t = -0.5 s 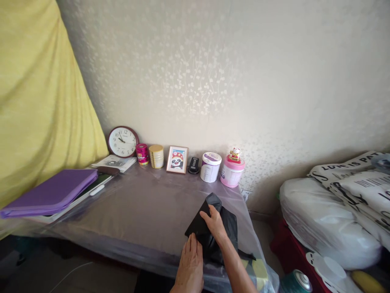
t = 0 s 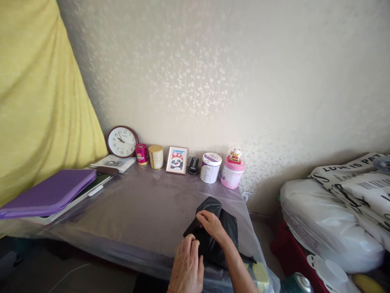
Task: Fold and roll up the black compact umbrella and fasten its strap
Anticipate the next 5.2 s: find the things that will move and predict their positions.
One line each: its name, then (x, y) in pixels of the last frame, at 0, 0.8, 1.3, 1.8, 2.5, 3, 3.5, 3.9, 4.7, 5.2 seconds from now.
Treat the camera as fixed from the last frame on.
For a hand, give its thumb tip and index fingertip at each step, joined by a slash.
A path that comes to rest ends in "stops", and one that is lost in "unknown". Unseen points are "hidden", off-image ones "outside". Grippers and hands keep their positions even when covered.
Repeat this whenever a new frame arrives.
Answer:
left hand: (196, 257)/(200, 242) (192, 265)/(203, 235) (192, 269)/(199, 234) (195, 258)/(197, 232) (193, 264)/(197, 232) (194, 263)/(196, 238) (204, 257)/(208, 238) (200, 258)/(205, 232) (201, 254)/(203, 231) (201, 248)/(200, 228)
right hand: (198, 215)/(195, 217) (202, 216)/(197, 216) (215, 198)/(211, 199) (238, 225)/(234, 228) (219, 205)/(216, 208) (205, 206)/(207, 202) (200, 213)/(194, 212) (202, 221)/(197, 220) (230, 207)/(227, 207) (235, 221)/(232, 228)

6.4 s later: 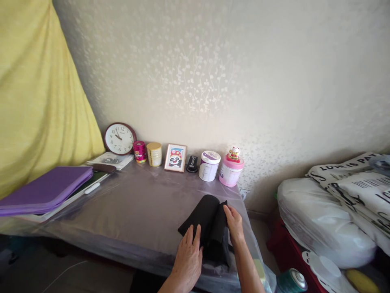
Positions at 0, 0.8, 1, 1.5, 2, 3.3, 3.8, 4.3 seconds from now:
black compact umbrella: (206, 228) (204, 228) (204, 227) (205, 226) (205, 228) (214, 223) (206, 225) (209, 226)
left hand: (196, 248)/(199, 226) (193, 249)/(193, 235) (202, 252)/(209, 239) (191, 258)/(201, 230) (186, 266)/(197, 228) (189, 240)/(189, 218) (191, 245)/(186, 221) unknown
right hand: (225, 205)/(222, 206) (203, 202)/(205, 196) (201, 204)/(201, 199) (202, 222)/(196, 218) (211, 197)/(207, 194) unknown

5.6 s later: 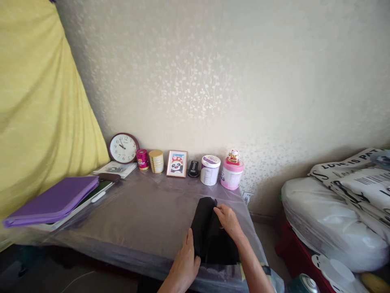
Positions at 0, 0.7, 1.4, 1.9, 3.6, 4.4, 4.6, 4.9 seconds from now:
left hand: (194, 259)/(190, 230) (193, 261)/(193, 236) (193, 259)/(200, 233) (190, 254)/(199, 231) (190, 263)/(194, 236) (200, 251)/(202, 231) (197, 255)/(201, 232) (190, 261)/(200, 229)
right hand: (215, 207)/(214, 212) (196, 208)/(197, 207) (196, 221)/(191, 222) (200, 203)/(197, 206) (198, 208)/(197, 207) (190, 213)/(187, 221) (189, 220)/(185, 223) (194, 216)/(189, 220)

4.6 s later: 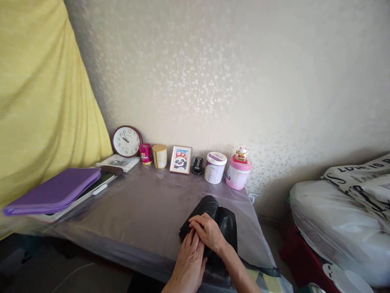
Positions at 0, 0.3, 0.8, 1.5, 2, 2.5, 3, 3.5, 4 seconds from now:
left hand: (200, 258)/(205, 233) (193, 264)/(204, 230) (192, 262)/(200, 229) (193, 258)/(200, 228) (192, 258)/(200, 228) (193, 261)/(198, 230) (194, 258)/(195, 232) (202, 251)/(205, 230) (197, 250)/(200, 228)
right hand: (193, 220)/(188, 223) (198, 215)/(193, 220) (206, 198)/(203, 201) (234, 222)/(231, 227) (229, 221)/(228, 223) (209, 200)/(208, 198) (199, 205)/(200, 201) (195, 209)/(192, 210) (201, 216)/(195, 215)

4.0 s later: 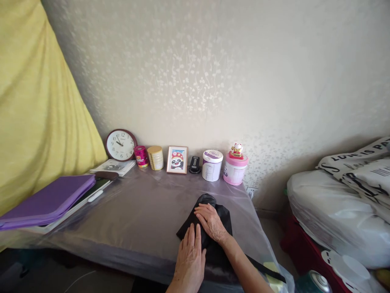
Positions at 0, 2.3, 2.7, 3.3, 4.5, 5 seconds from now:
black compact umbrella: (206, 230) (219, 233) (223, 237) (223, 240) (219, 237) (220, 237)
left hand: (197, 249)/(199, 227) (205, 263)/(198, 230) (203, 267)/(198, 232) (203, 271)/(197, 238) (201, 273)/(198, 238) (200, 273)/(199, 238)

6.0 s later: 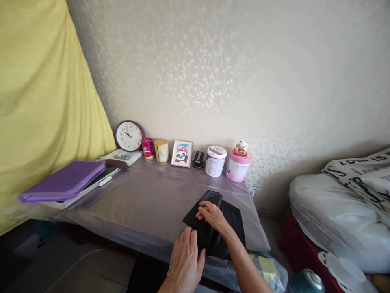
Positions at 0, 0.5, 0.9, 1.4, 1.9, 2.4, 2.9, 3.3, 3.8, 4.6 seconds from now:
left hand: (199, 249)/(199, 232) (205, 248)/(208, 228) (208, 254)/(208, 225) (199, 255)/(202, 221) (197, 251)/(199, 221) (198, 249)/(199, 221) (198, 248)/(198, 221) (197, 248)/(198, 222) (196, 251)/(198, 222) (196, 254)/(200, 230)
right hand: (200, 208)/(198, 206) (202, 213)/(195, 213) (203, 210)/(199, 210) (209, 193)/(206, 198) (235, 198)/(232, 198) (238, 214)/(236, 221) (228, 203)/(232, 212) (233, 207)/(235, 216) (231, 204)/(229, 212) (208, 192)/(206, 193)

